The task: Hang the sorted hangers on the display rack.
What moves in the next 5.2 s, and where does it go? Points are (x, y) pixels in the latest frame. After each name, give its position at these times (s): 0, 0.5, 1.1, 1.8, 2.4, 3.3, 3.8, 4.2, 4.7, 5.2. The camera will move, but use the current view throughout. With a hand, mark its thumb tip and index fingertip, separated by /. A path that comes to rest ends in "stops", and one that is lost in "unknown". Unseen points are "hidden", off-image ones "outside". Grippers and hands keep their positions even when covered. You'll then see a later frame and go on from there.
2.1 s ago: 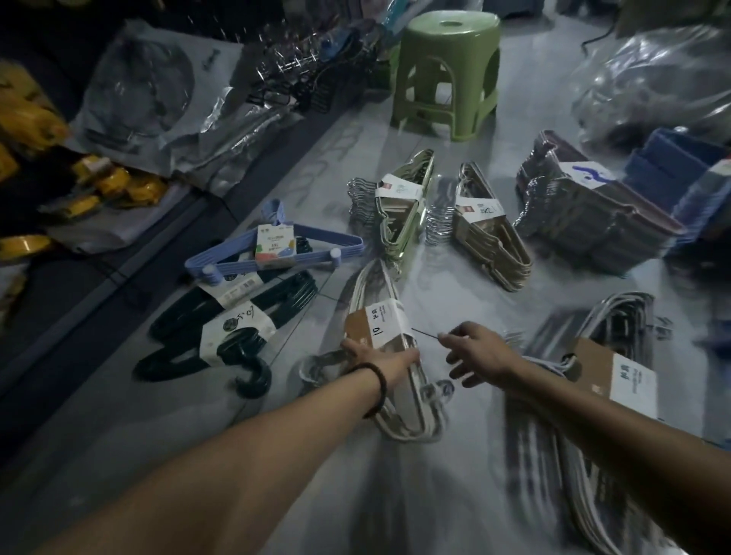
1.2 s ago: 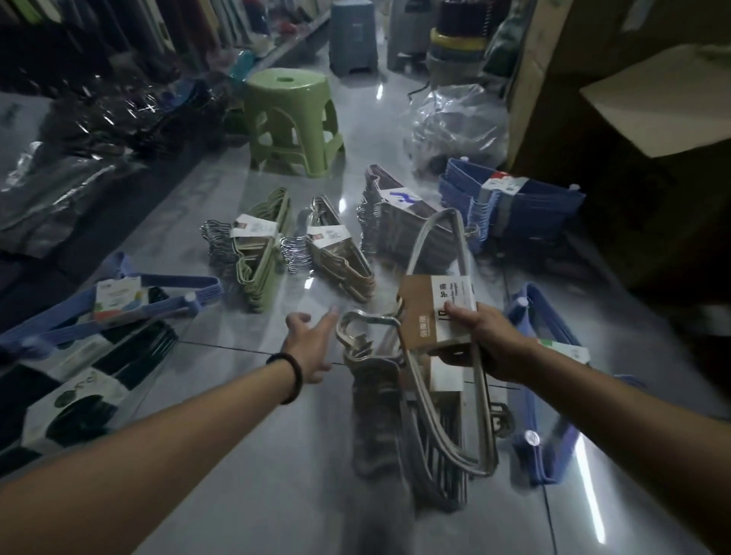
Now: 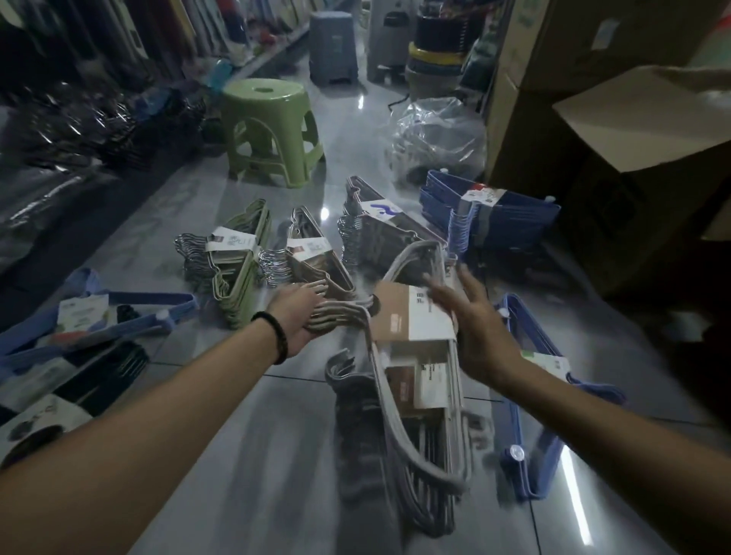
white hanger bundle with brown label: (416, 332) (424, 384) (421, 390) (411, 376) stops
blue hanger bundle with colorful label: (83, 317) (83, 317) (83, 317) (83, 317) (82, 320) (192, 267) (471, 309) (575, 348) (609, 337) (555, 358)
dark green hanger bundle: (40, 426) (40, 426) (40, 426) (28, 426) (11, 454) (8, 413) stops
left hand: (319, 298)/(333, 294) (342, 344)/(353, 333) (338, 354)/(338, 360) (41, 432)/(4, 420) (110, 400)/(92, 373) (162, 280)/(183, 285) (469, 311)/(463, 309) (599, 334)/(581, 331) (622, 333)/(652, 274) (573, 375)/(572, 339)
right hand: (430, 337)/(426, 280) (440, 342)/(448, 351) (415, 346)/(448, 329) (136, 387)/(149, 385) (98, 356)/(106, 333) (187, 308)/(184, 298) (617, 276)/(628, 281) (695, 341)/(661, 354) (721, 315)/(686, 329) (670, 397)/(663, 387)

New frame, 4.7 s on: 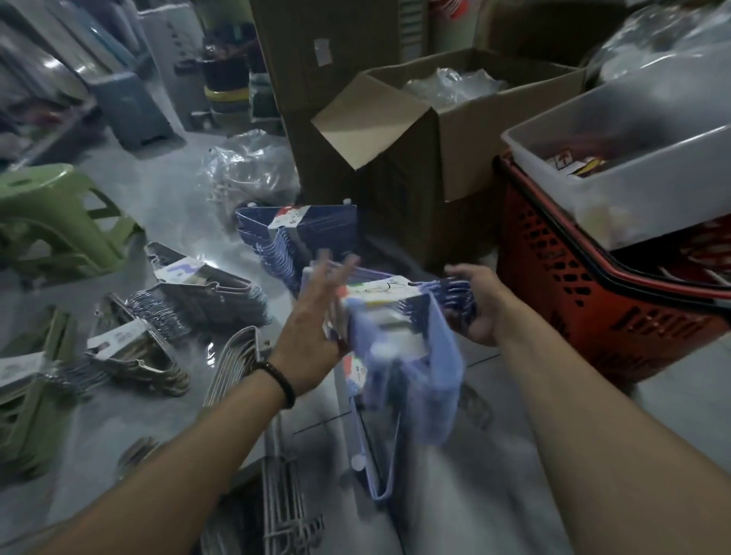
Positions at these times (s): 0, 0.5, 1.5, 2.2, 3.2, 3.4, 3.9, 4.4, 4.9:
blue hanger bundle with colorful label: (388, 320) (379, 350) (359, 369) stops
left hand: (356, 327)/(354, 267) (369, 369)/(362, 335) (143, 440)/(161, 436) outside outside outside outside outside outside
right hand: (443, 271)/(432, 291) (455, 349)/(449, 342) (310, 353)/(314, 361) outside outside/(110, 548) (150, 553)/(150, 542) outside outside outside

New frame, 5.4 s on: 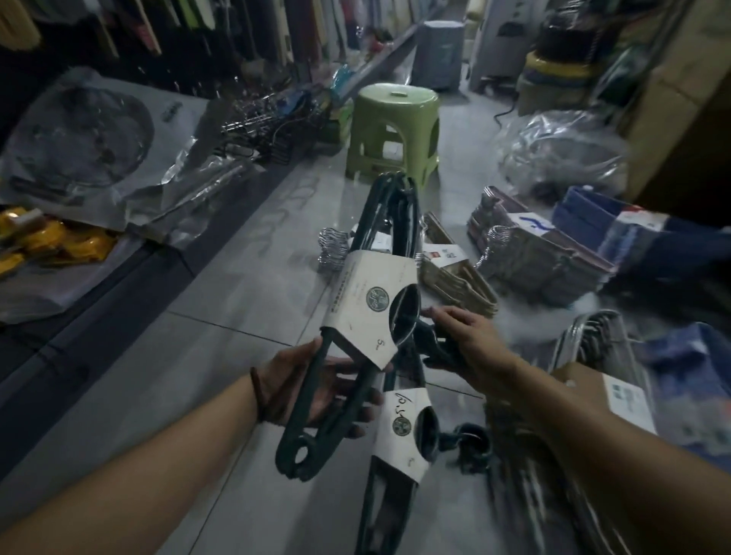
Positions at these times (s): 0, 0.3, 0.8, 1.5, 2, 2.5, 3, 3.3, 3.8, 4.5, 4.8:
dark green hanger bundle: (403, 433) (403, 433) (403, 433) (403, 433) (427, 462) (403, 423) hidden hidden hidden hidden hidden
dark green hanger bundle: (371, 309) (390, 389) (427, 336) (402, 400) (412, 426) (402, 421) (384, 397) hidden hidden outside outside
left hand: (339, 350)/(387, 373) (376, 443)/(377, 414) (398, 374)/(398, 329) (410, 379)/(390, 368) (395, 467)/(377, 418) (376, 456)/(370, 453) (207, 487)/(193, 511) unknown
right hand: (431, 312)/(420, 317) (452, 385)/(459, 404) (486, 324)/(478, 349) (480, 392)/(469, 403) (485, 447)/(480, 439) (472, 427)/(475, 424) (453, 149)/(488, 248) unknown

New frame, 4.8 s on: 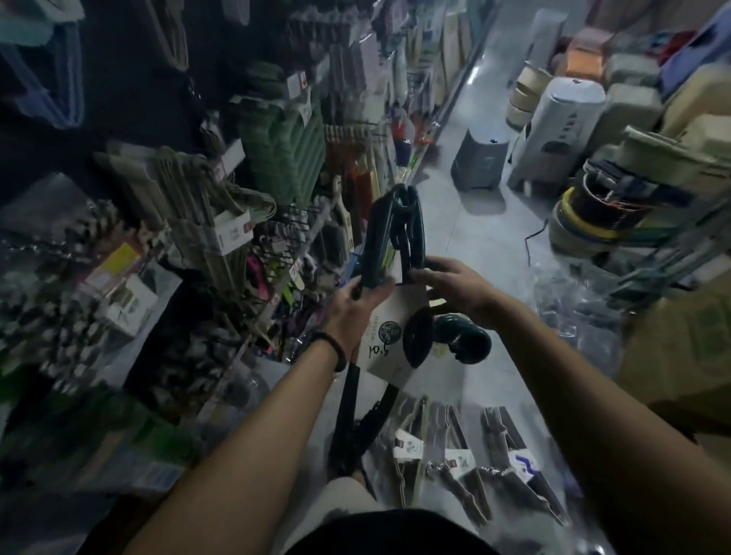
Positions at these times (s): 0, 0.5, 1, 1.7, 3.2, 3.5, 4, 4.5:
dark green hanger bundle: (386, 346) (310, 133) (379, 73) outside outside outside outside outside
dark green hanger bundle: (394, 332) (374, 218) (387, 161) (441, 26) outside outside outside outside
left hand: (392, 280)/(389, 280) (375, 163)/(377, 175) (383, 115)/(381, 129) outside outside outside outside outside
right hand: (404, 268)/(399, 268) (390, 157)/(385, 169) (394, 109)/(389, 123) outside outside outside outside outside

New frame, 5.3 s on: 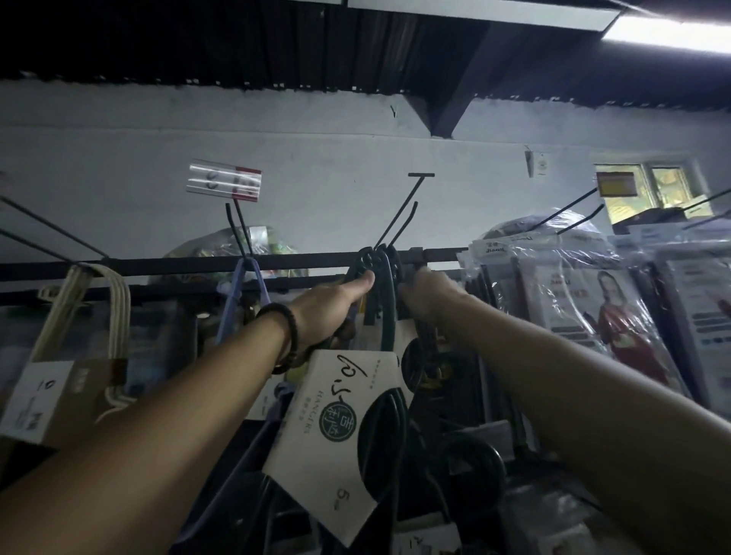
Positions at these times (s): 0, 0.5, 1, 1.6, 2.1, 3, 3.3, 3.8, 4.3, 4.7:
dark green hanger bundle: (340, 435) (402, 380) (416, 348) (398, 361) (404, 364) hidden hidden hidden hidden hidden
left hand: (377, 266)/(367, 295) (394, 195)/(400, 241) (419, 301)/(397, 230) (398, 368)/(395, 296) (395, 372)/(373, 341) unknown
right hand: (399, 290)/(418, 295) (407, 268)/(427, 278) (434, 256)/(445, 262) (405, 291)/(410, 291) (403, 277)/(409, 280) unknown

